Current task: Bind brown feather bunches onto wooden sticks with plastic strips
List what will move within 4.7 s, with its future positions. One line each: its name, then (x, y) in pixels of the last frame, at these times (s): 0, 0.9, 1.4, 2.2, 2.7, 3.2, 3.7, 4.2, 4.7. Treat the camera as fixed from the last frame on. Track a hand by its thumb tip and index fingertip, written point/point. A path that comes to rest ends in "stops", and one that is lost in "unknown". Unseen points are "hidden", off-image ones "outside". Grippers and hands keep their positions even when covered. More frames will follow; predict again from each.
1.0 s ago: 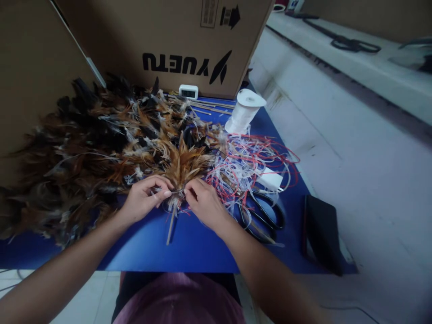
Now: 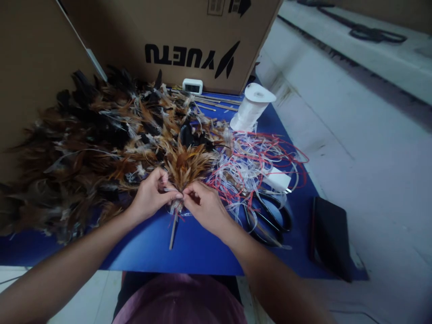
large black-handled scissors: (263, 208) (263, 208) (263, 208) (263, 208) (263, 208) (263, 208) (258, 213) (308, 203) outside
left hand: (181, 194)/(164, 183) (181, 195)/(165, 180) (180, 196)/(168, 179) (171, 199)/(168, 191) (149, 199)/(156, 187) (146, 213)/(152, 195) (163, 220)/(178, 206) (240, 243)/(259, 230) unknown
right hand: (186, 196)/(184, 198) (186, 197)/(184, 198) (187, 196)/(184, 198) (333, 211)/(328, 207) (337, 243)/(346, 236) (289, 187)/(286, 185) (279, 228)/(268, 207) (332, 224)/(319, 192) outside

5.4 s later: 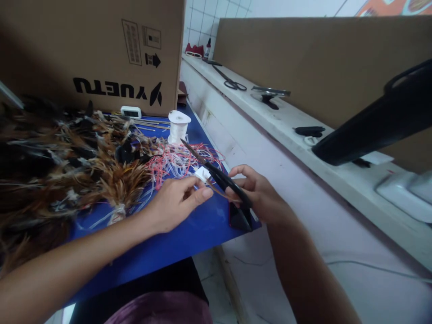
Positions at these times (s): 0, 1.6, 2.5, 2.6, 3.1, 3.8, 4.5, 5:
large black-handled scissors: (217, 176) hidden (141, 272) (137, 270) (129, 254) (131, 254) (199, 248) (191, 227)
short white plastic strip: hidden (100, 222) (100, 220) (101, 220) (99, 223) (94, 225) (109, 211) (184, 201)
single brown feather: (219, 192) (89, 202) hidden hidden hidden hidden hidden hidden
left hand: (211, 190)/(205, 199) (80, 202)/(87, 195) (93, 226)/(99, 227) (94, 226)/(99, 227) (97, 228)/(102, 229) (93, 232)/(99, 233) (111, 210)/(115, 217) (184, 204)/(182, 201)

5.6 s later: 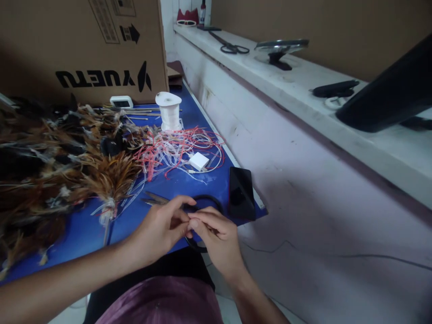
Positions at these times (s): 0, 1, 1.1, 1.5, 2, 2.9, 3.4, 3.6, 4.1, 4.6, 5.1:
feather bundle on wooden stick: (111, 182) (111, 182) (111, 182) (111, 182) (111, 182) (109, 185) (101, 177) (74, 168) outside (69, 118) (53, 122)
short white plastic strip: (189, 217) (240, 167) (240, 168) (260, 229) (231, 251) hidden hidden hidden hidden hidden hidden
right hand: (191, 221)/(186, 218) (246, 165)/(244, 162) (247, 165)/(246, 162) (275, 234)/(273, 230) (238, 251)/(232, 252) (227, 251)/(223, 253) (204, 270)/(200, 268) (187, 307)/(174, 295) (73, 256)/(74, 244) (82, 210)/(85, 216) (69, 204)/(80, 214)

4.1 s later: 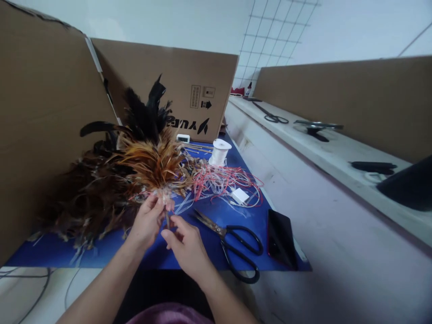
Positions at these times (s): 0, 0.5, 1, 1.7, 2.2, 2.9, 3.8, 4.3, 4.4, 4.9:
feather bundle on wooden stick: (154, 162) (183, 149) (173, 149) (163, 153) (166, 159) hidden (157, 155) (167, 158) (169, 159) (176, 162)
small brown feather bunch: hidden hidden hidden (182, 179) (182, 179) (181, 168) (181, 165) (180, 166) (177, 164) (168, 163)
left hand: (166, 198)/(165, 202) (151, 186)/(155, 184) (166, 169)/(173, 177) (156, 175)/(158, 180) (152, 176)/(153, 177) unknown
right hand: (166, 232)/(164, 225) (176, 203)/(171, 209) (168, 197)/(165, 207) (167, 202)/(167, 205) (166, 208)/(163, 211) (175, 189)/(172, 189) (186, 178)/(182, 176) (188, 176)/(183, 176) (186, 174)/(181, 175) (174, 176)/(171, 179)

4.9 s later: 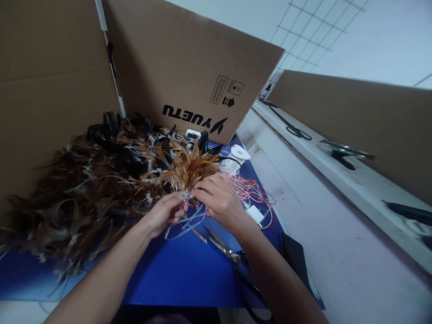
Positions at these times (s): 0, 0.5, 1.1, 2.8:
right hand: (197, 195)/(191, 195) (190, 194)/(187, 195) (198, 186)/(190, 184) (102, 241)/(103, 252)

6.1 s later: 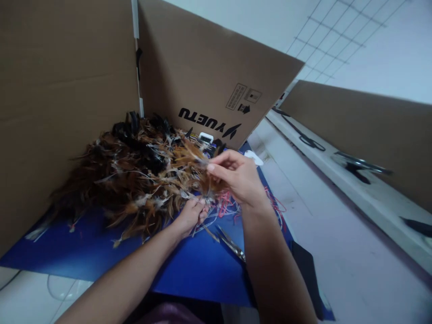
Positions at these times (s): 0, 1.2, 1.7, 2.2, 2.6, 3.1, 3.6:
feather bundle on wooden stick: (213, 186) (222, 179) (224, 178) stops
small brown feather bunch: (192, 160) (213, 184) (218, 186) (218, 187) (219, 188) hidden hidden
small brown feather bunch: hidden hidden hidden hidden (191, 184) (184, 184) (177, 182)
left hand: (210, 197)/(206, 206) (213, 201)/(208, 207) (214, 202)/(213, 209) (217, 205)/(213, 211) (217, 205)/(212, 210) unknown
right hand: (207, 167)/(213, 165) (218, 203)/(218, 206) (216, 203)/(215, 205) (215, 204)/(216, 206) (213, 205)/(214, 206) (188, 200)/(180, 204) (190, 187)/(190, 187)

